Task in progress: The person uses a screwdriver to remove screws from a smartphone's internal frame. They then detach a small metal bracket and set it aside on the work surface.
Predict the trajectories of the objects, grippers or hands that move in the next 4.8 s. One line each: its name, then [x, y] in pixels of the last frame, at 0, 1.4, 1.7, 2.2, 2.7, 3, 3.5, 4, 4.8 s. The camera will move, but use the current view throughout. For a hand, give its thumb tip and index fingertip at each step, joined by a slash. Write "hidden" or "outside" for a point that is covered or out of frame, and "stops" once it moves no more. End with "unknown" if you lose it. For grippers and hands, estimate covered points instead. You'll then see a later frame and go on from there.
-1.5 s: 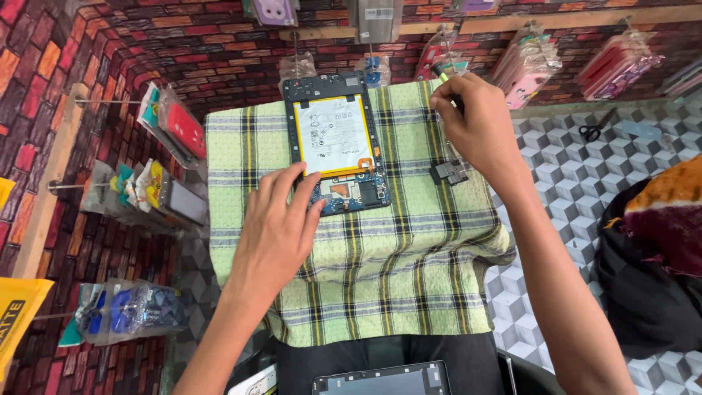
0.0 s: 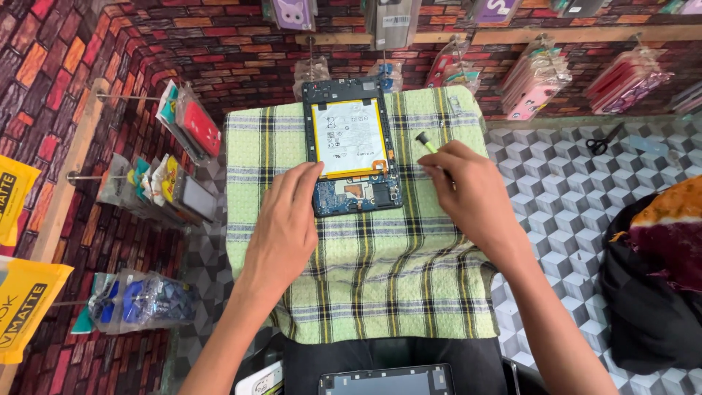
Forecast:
green and black screwdriver: [441, 165] [452, 160] [466, 160] [447, 155] [520, 142] [509, 146] [485, 162] [466, 169] [445, 176]
small silver and black metal bracket: [461, 175] [461, 175] [461, 175] [461, 175] [461, 175] [461, 175] [454, 175] [433, 177] [410, 193]
left hand: [307, 204]/[315, 162] [307, 208]/[323, 188] [309, 207]/[324, 181] [328, 212]/[338, 201] [349, 221]/[341, 182] stops
right hand: [430, 168]/[422, 162] [447, 166]/[475, 104] [459, 162]/[481, 111] [447, 165]/[486, 121] [512, 151]/[533, 91] [497, 160]/[487, 124] [442, 186]/[465, 168] [447, 179]/[444, 166] [429, 192]/[418, 179]

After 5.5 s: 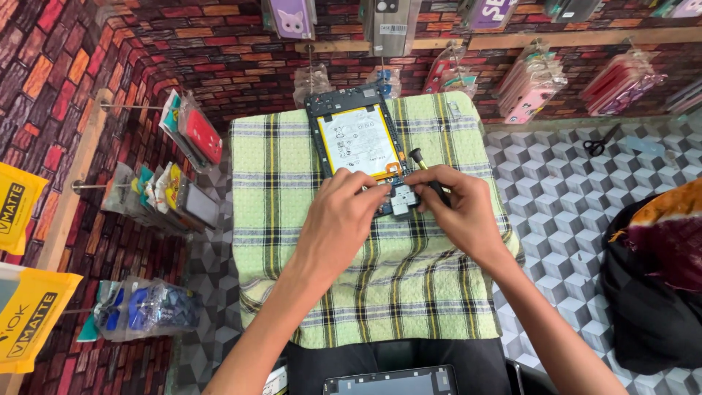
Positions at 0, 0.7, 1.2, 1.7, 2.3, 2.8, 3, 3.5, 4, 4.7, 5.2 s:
left hand: [378, 204]/[387, 189] [363, 200]/[383, 185] [375, 181]/[396, 166] [371, 182]/[394, 172] [395, 193]/[396, 178] [355, 212]/[385, 194] [362, 215]/[387, 196] [360, 220]/[392, 197] [360, 216]/[391, 196] [360, 214]/[391, 194] [354, 211]/[389, 191]
right hand: [418, 190]/[408, 181] [403, 217]/[406, 187] [400, 214]/[408, 185] [400, 211]/[406, 183] [446, 195]/[420, 178] [432, 196]/[410, 176] [405, 199]/[406, 176] [418, 190]/[411, 173] [424, 187]/[408, 174] [424, 197]/[404, 177] [424, 204]/[404, 179]

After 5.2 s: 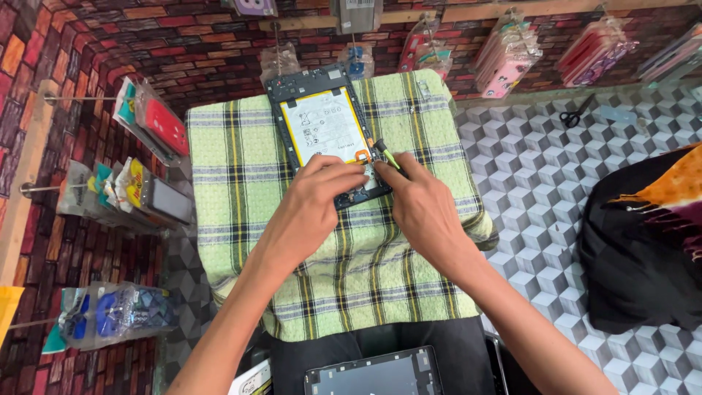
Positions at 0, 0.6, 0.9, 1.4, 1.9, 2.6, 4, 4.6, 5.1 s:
green and black screwdriver: [396, 166] [394, 165] [392, 165] [413, 161] [418, 162] [420, 164] [435, 159] stops
small silver and black metal bracket: [372, 179] [366, 178] [365, 177] [370, 171] [375, 176] [343, 157] [409, 156] stops
left hand: [327, 197]/[363, 174] [319, 190]/[340, 174] [326, 191]/[340, 179] [328, 184]/[340, 178] [373, 209]/[371, 154] [325, 163]/[331, 144] [333, 188]/[356, 150] [337, 172]/[366, 149] [343, 178]/[370, 160]
right hand: [401, 186]/[379, 160] [401, 185]/[380, 159] [399, 187]/[378, 157] [410, 172]/[388, 151] [402, 171]/[389, 153] [400, 168]/[390, 154] [418, 153]/[421, 158] stops

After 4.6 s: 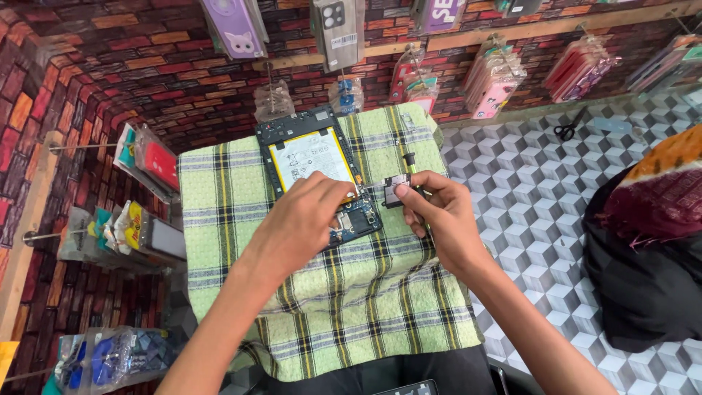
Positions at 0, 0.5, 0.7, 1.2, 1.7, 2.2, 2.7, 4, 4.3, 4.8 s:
green and black screwdriver: [420, 194] [418, 193] [418, 192] [417, 191] [413, 191] [414, 194] [422, 198] [399, 210] [397, 214] [408, 212]
small silver and black metal bracket: [395, 191] [391, 191] [391, 190] [391, 189] [389, 190] [383, 194] [391, 196] [366, 214] [363, 216] [382, 225]
left hand: [323, 211]/[349, 188] [329, 217]/[354, 198] [327, 215]/[353, 201] [325, 216]/[353, 202] [331, 218]/[352, 205] [326, 218]/[354, 204] [328, 215]/[352, 201] [329, 210]/[349, 199] stops
right hand: [400, 189]/[401, 192] [398, 189]/[402, 192] [398, 189]/[402, 193] [398, 189]/[403, 192] [394, 191]/[398, 194] [399, 192]/[391, 177] [405, 196]/[400, 180] [381, 210]/[374, 198] [368, 247]/[371, 203] [383, 255]/[376, 200]

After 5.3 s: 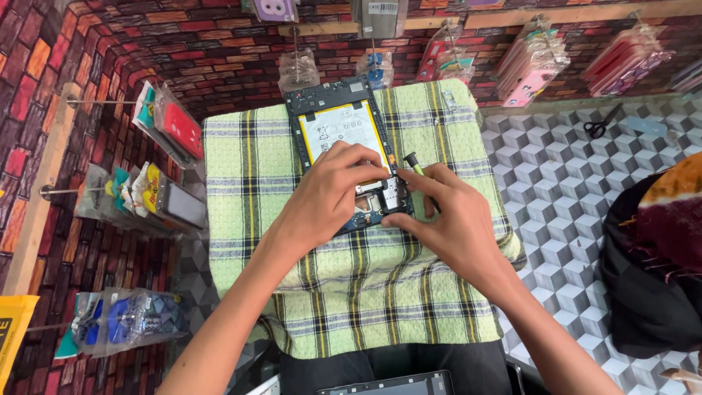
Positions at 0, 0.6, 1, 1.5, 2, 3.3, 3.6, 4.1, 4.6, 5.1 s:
green and black screwdriver: [427, 184] [429, 190] [427, 191] [427, 194] [443, 181] [454, 120] [443, 132] [439, 154] [427, 172] [435, 159]
left hand: [353, 182]/[381, 176] [376, 183]/[380, 176] [372, 185]/[383, 180] [360, 185]/[385, 182] [393, 215]/[385, 195] [393, 215]/[391, 186] [386, 199]/[389, 191] [370, 194]/[385, 192] [386, 211]/[382, 185] [398, 216]/[386, 190]
right hand: [388, 226]/[400, 170] [391, 223]/[399, 175] [393, 218]/[398, 180] [400, 210]/[398, 183] [429, 187]/[408, 170] [427, 128]/[430, 117] [427, 137]/[425, 130] [407, 177]/[403, 169] [397, 185]/[394, 175] [405, 181]/[400, 172]

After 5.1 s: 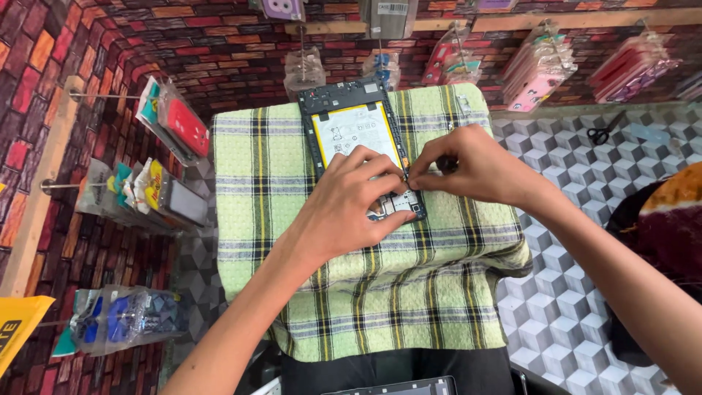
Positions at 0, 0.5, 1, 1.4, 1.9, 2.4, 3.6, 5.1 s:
green and black screwdriver: [450, 163] [438, 168] [500, 151] [464, 145] [483, 161] [463, 168] [458, 172] [422, 153]
left hand: [411, 220]/[399, 194] [411, 221]/[398, 194] [412, 218]/[400, 192] [410, 220]/[395, 195] [409, 220]/[406, 181] [411, 220]/[406, 191] [411, 221]/[407, 192] [412, 220]/[399, 192]
right hand: [418, 185]/[413, 175] [423, 181]/[419, 179] [416, 176]/[414, 181] [433, 160]/[427, 136] [467, 165]/[492, 116] [450, 172]/[504, 149] [442, 181]/[498, 161] [417, 168]/[445, 130]

